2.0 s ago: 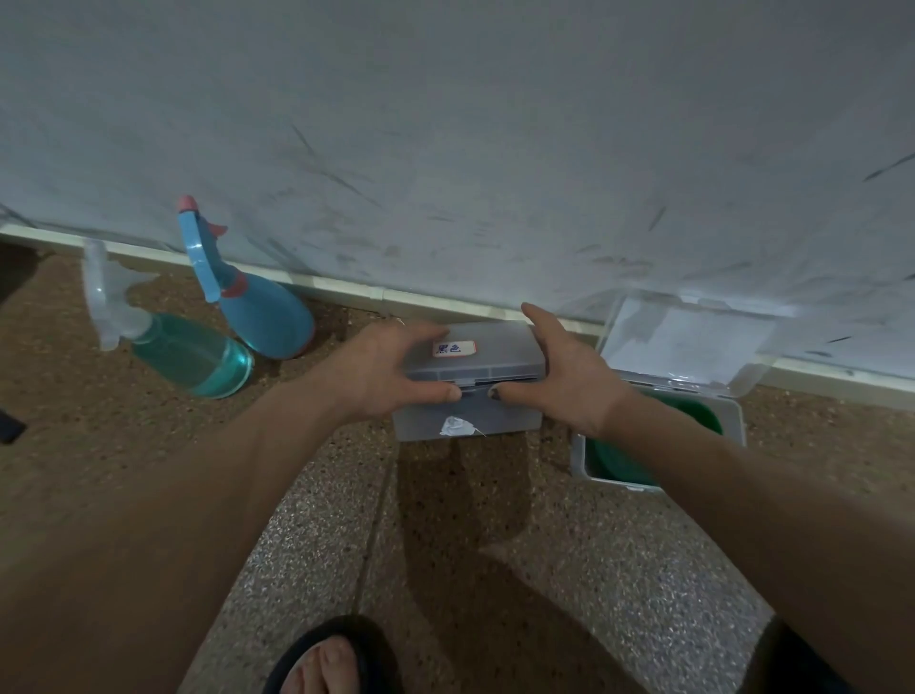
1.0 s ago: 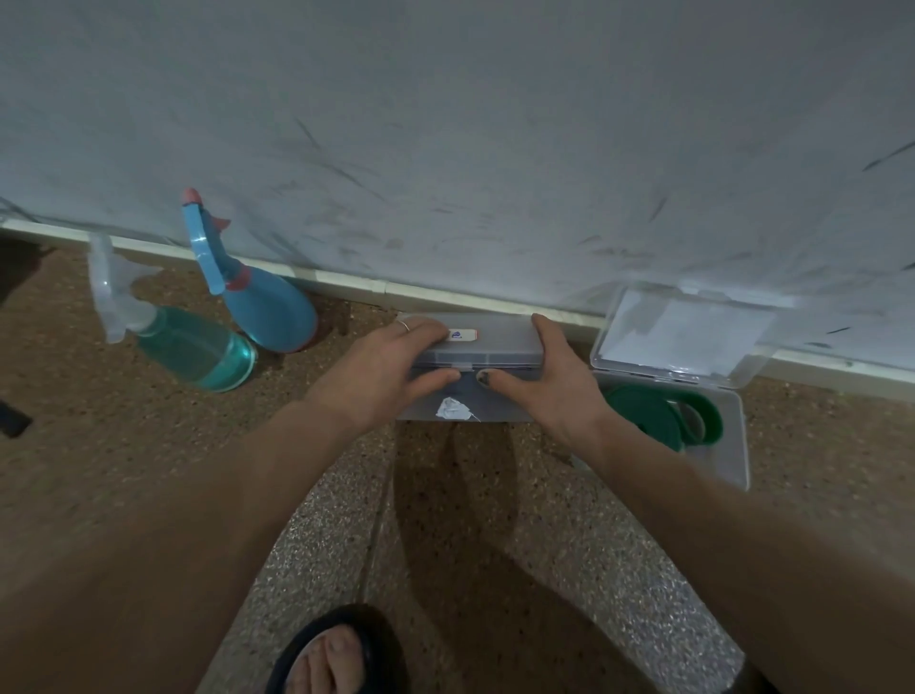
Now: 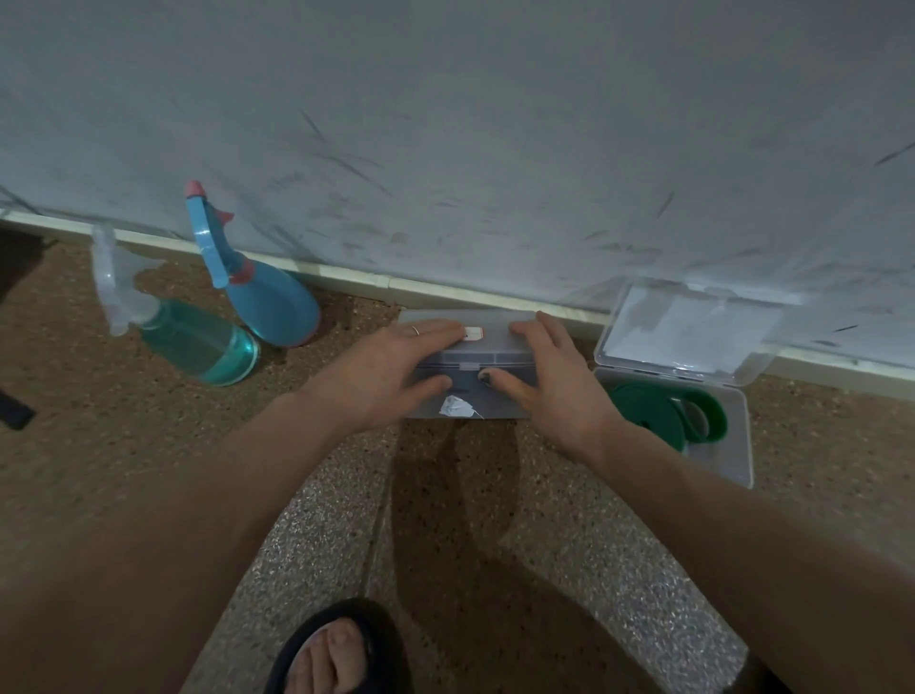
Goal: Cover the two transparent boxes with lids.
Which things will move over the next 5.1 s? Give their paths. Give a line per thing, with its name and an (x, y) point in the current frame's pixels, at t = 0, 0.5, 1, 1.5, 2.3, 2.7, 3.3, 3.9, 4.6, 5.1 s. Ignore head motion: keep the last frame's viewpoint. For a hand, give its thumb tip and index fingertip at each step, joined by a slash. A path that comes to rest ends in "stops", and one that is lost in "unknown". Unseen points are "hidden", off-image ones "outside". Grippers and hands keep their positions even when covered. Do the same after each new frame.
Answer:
transparent lidded box with black contents: (467, 363) (469, 362) (472, 362) (472, 339) (463, 328) (491, 342) (476, 342) (470, 339) (482, 355) (480, 356)
left hand: (445, 378)/(461, 325) (451, 367)/(466, 316) (454, 417)/(464, 320) (426, 369)/(463, 335) (623, 351)/(607, 279) (456, 338)/(440, 297) (440, 379)/(446, 306) (454, 389)/(446, 311) (472, 370)/(462, 320) (457, 352)/(466, 310)
right hand: (489, 367)/(506, 328) (475, 402)/(507, 324) (520, 424)/(509, 356) (542, 413)/(492, 347) (718, 337)/(736, 298) (511, 384)/(521, 288) (507, 386)/(513, 314) (496, 393)/(504, 306) (512, 371)/(511, 312) (508, 362)/(497, 315)

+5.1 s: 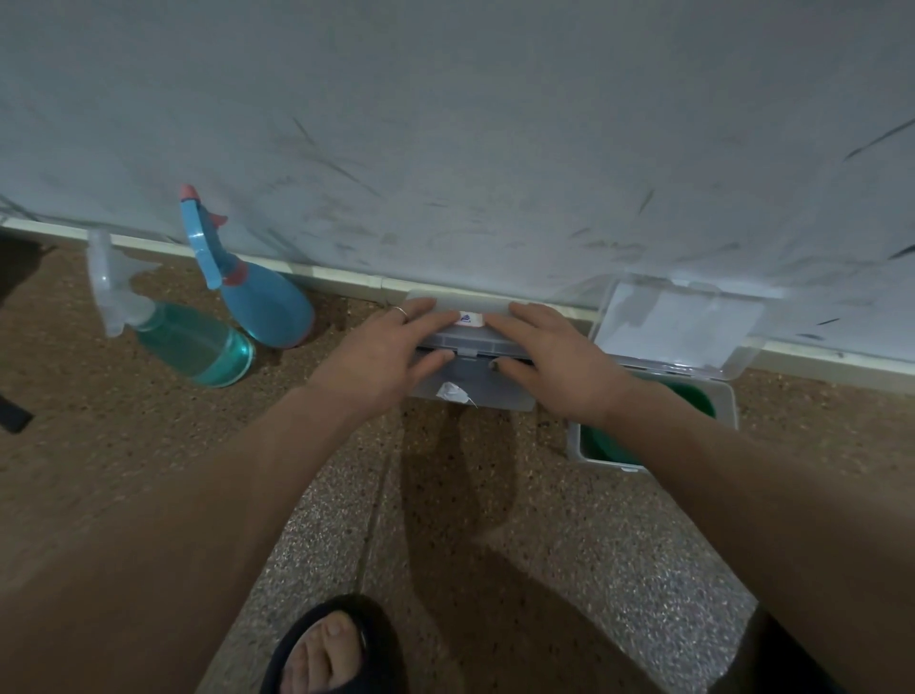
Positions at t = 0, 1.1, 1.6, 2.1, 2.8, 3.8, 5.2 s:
transparent lidded box with green tape: (662, 385) (662, 385) (662, 385) (662, 385) (662, 385) (651, 419) (623, 376)
left hand: (448, 350)/(457, 309) (447, 373)/(462, 326) (450, 370)/(440, 314) (418, 404)/(439, 331) (428, 367)/(451, 325) (633, 467)/(664, 374) (606, 418)/(613, 328)
right hand: (498, 359)/(487, 313) (493, 387)/(493, 332) (511, 406)/(488, 340) (508, 413)/(489, 341) (515, 393)/(465, 338) (669, 454)/(678, 380) (633, 415)/(650, 329)

